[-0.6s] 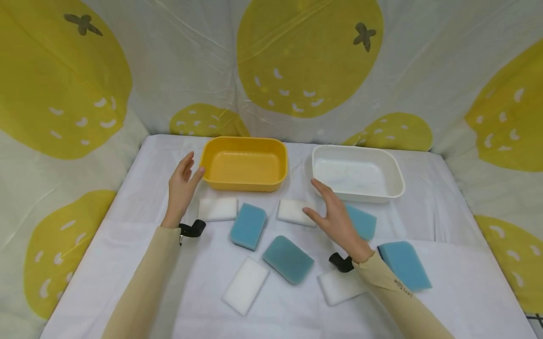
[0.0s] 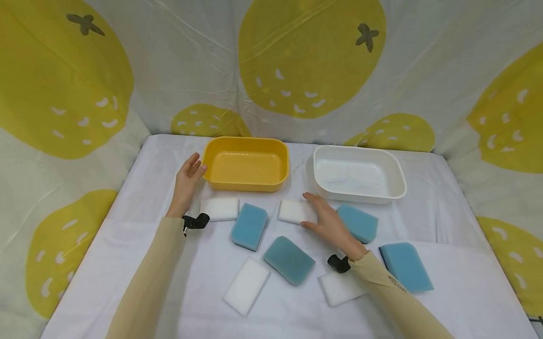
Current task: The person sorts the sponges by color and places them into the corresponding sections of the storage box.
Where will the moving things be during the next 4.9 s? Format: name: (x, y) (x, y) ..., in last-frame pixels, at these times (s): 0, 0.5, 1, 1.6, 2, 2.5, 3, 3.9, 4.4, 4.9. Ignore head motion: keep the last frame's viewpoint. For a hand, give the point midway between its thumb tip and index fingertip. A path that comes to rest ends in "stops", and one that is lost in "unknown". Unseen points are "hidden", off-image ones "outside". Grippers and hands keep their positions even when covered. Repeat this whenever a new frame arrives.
white rectangular sponge: (297, 212) (297, 212) (296, 212) (298, 204) (294, 186) (286, 166) (272, 160) (258, 164) (255, 167) (254, 170)
right hand: (309, 209) (307, 213) (308, 213) (311, 206) (308, 189) (296, 169) (283, 161) (268, 165) (265, 168) (264, 170)

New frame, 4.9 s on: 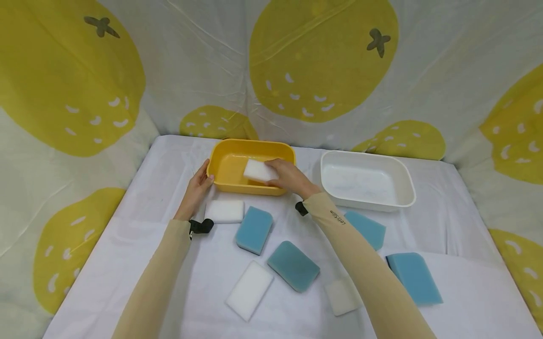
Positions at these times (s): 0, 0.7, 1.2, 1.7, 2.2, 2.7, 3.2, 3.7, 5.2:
right hand: (271, 173) (269, 174) (274, 171) (285, 168) (300, 169) (322, 181) (349, 196) (374, 216) (367, 273)

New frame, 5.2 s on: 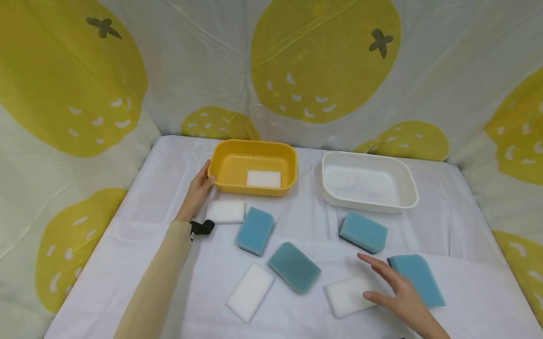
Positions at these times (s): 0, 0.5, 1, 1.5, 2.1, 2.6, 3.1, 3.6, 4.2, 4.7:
white rectangular sponge: (350, 296) (350, 296) (350, 296) (351, 296) (350, 293) (348, 282) (344, 258) (337, 240) (320, 222) (306, 202)
right hand: (368, 275) (361, 285) (359, 289) (357, 295) (356, 292) (356, 282) (354, 259) (347, 241) (330, 222) (316, 204)

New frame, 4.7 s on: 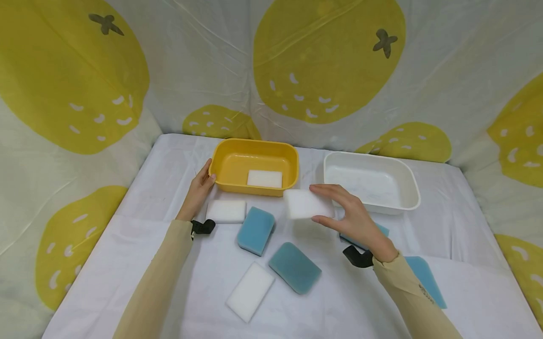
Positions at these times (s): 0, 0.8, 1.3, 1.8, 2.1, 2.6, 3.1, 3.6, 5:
white rectangular sponge: (309, 203) (288, 170) (279, 160) (274, 156) (272, 155) (269, 157) (269, 157) (267, 167) (272, 167)
right hand: (318, 205) (296, 172) (286, 160) (280, 157) (278, 156) (276, 158) (277, 157) (277, 159) (299, 162)

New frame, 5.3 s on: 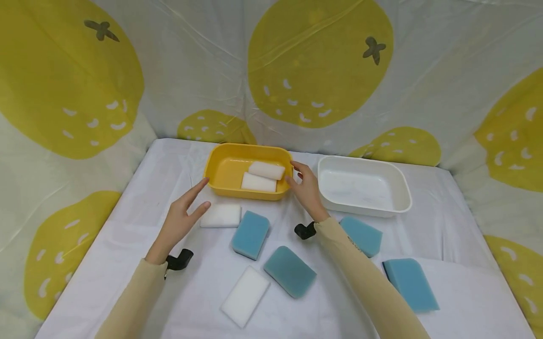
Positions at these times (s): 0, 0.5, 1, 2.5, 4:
white rectangular sponge: (245, 297) (245, 297) (245, 297) (247, 297) (247, 273)
left hand: (213, 191) (244, 247) (254, 278) (253, 305) (248, 280)

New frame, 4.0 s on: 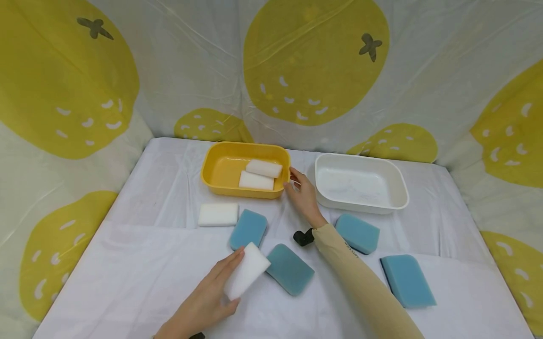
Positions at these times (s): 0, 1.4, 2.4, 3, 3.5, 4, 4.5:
white rectangular sponge: (245, 271) (244, 208) (242, 171) (240, 163) (236, 164) (230, 169) (227, 173)
left hand: (245, 279) (243, 210) (242, 173) (241, 164) (236, 165) stops

